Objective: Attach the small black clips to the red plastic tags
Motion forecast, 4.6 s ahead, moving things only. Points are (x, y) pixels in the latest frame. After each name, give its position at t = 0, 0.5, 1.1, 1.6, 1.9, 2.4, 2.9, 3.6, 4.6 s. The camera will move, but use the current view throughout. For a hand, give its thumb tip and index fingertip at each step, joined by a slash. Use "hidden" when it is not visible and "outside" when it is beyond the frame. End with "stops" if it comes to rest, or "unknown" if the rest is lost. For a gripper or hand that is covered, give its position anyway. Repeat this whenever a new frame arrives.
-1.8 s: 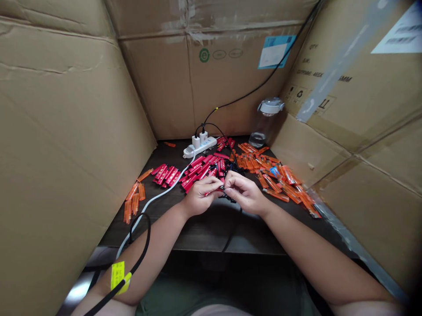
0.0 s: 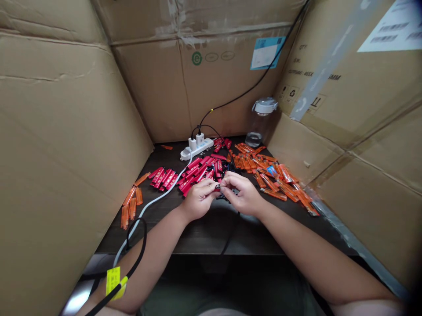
left hand: (221, 193)/(225, 194) (221, 192)/(225, 191) (222, 192)/(226, 192) (222, 193)/(223, 196) (223, 194)/(224, 199) (223, 194)/(225, 198) (223, 196)/(225, 200) (224, 199)/(230, 200) (224, 197)/(230, 195)

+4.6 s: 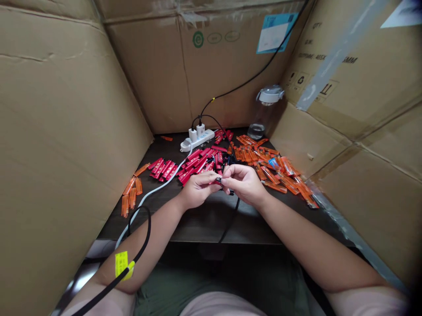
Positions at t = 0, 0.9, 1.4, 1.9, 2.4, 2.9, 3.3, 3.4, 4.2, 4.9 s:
red plastic lighter-shaped tag: (216, 182) (214, 178) (202, 170) (208, 173) (209, 176) (213, 178) stops
left hand: (222, 187)/(229, 186) (218, 181)/(223, 176) (211, 171)/(211, 170) (214, 176)/(211, 169) (216, 179)/(216, 174) (219, 181)/(222, 177) (218, 180)/(221, 174) (216, 179)/(220, 175) (219, 181)/(223, 177) (220, 182)/(223, 182)
right hand: (221, 182)/(225, 179) (225, 176)/(230, 176) (232, 193)/(230, 189) unknown

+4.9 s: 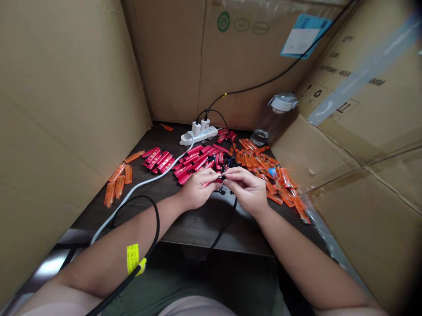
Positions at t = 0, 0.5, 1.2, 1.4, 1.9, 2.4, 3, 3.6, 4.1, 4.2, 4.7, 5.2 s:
red plastic lighter-shaped tag: (217, 180) (217, 177) (200, 169) (199, 169) (198, 170) (202, 173) (202, 181) (207, 185) (208, 187) (209, 185) (209, 185) (213, 186)
small black clip: (223, 176) (221, 175) (231, 169) (229, 169) hidden hidden hidden hidden hidden hidden hidden hidden
small black clip: hidden hidden hidden hidden hidden hidden hidden (230, 178) (228, 179) (226, 180) (224, 180) (218, 182)
left hand: (223, 184)/(226, 185) (224, 181)/(225, 182) (207, 167)/(200, 177) (204, 167)/(198, 176) (206, 169)/(197, 181) (211, 174)/(202, 184) (218, 183)/(203, 188) (222, 189)/(213, 190) (222, 190)/(212, 192) (221, 188)/(212, 191) stops
right hand: (225, 181)/(225, 179) (224, 182)/(221, 178) (233, 170)/(230, 167) (230, 172)/(228, 169) (225, 176)/(223, 175) (206, 192)/(207, 189) (218, 181)/(217, 183) (234, 178)/(231, 177) (232, 183)/(228, 175) (228, 182)/(225, 175) (228, 184)/(226, 178) (220, 186)/(217, 180)

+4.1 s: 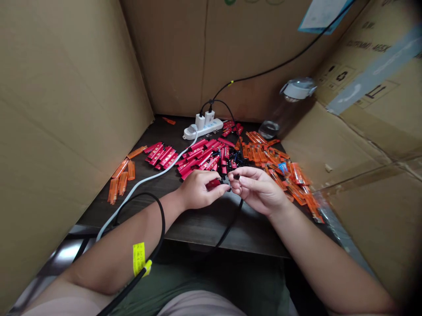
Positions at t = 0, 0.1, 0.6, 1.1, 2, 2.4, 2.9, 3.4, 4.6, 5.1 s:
red plastic lighter-shaped tag: (213, 184) (214, 182) (215, 181) (218, 182) (220, 187) (221, 187) (222, 186) (221, 188) hidden (209, 169)
small black clip: (236, 176) (233, 177) (231, 178) (225, 179) (225, 185) (226, 186) hidden hidden hidden hidden
left hand: (228, 188)/(218, 189) (227, 185)/(217, 188) (226, 186)/(215, 189) (224, 185)/(217, 185) (226, 190)/(220, 188) (226, 191)/(219, 189) (226, 191)/(219, 187) (222, 190)/(219, 188) (221, 192)/(213, 195) (217, 174)/(204, 181)
right hand: (240, 181)/(236, 172) (236, 179)/(233, 171) (235, 182)/(233, 175) (227, 183)/(223, 177) (229, 188)/(230, 182) (228, 187)/(228, 184) (226, 185)/(226, 181) (224, 186)/(226, 184) unknown

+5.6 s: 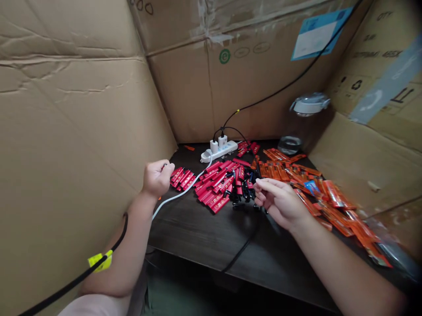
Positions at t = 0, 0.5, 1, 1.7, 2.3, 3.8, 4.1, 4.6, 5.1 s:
red plastic lighter-shaped tag: (165, 168) (174, 168) (182, 171) (176, 174) stops
red plastic lighter-shaped tag: (220, 205) (220, 205) (220, 205) (224, 201) (222, 213) (218, 229) stops
left hand: (173, 165)/(165, 178) (181, 164)/(176, 174) (185, 170)/(184, 171) (224, 205)/(220, 203) (218, 216)/(215, 216) (228, 230)/(217, 237) stops
right hand: (255, 181)/(259, 187) (255, 181)/(259, 188) (255, 182)/(261, 193) (251, 184)/(255, 193) (249, 192)/(251, 199) (249, 210)/(249, 207) (247, 205)/(247, 204) (241, 205)/(239, 200) (241, 205)/(238, 204)

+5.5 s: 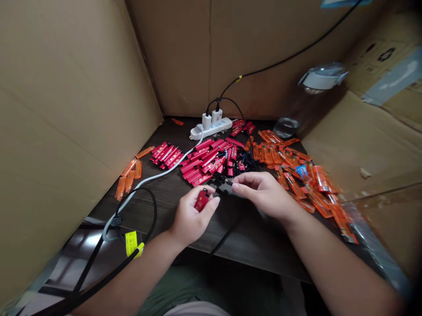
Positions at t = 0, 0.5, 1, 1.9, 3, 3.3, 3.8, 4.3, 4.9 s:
red plastic lighter-shaped tag: (202, 200) (208, 202) (205, 198) (211, 205) (210, 207) (209, 210) (212, 209) (234, 174) (252, 169)
small black clip: (229, 183) (225, 198) (220, 192) (217, 197) (214, 201) (212, 202) (214, 204) hidden hidden
left hand: (217, 199)/(214, 197) (225, 201)/(225, 199) (220, 195)/(218, 199) (224, 205)/(219, 211) (221, 207)/(217, 215) (220, 208)/(216, 215) (217, 209)/(217, 212) (224, 186)/(228, 186) (251, 162)/(242, 169)
right hand: (230, 185)/(231, 189) (229, 196)/(235, 206) (234, 185)/(223, 188) (222, 197)/(221, 195) (221, 204)/(219, 207) (219, 208)/(215, 210) (220, 211)/(214, 213) (239, 176)/(238, 175) (254, 165)/(253, 162)

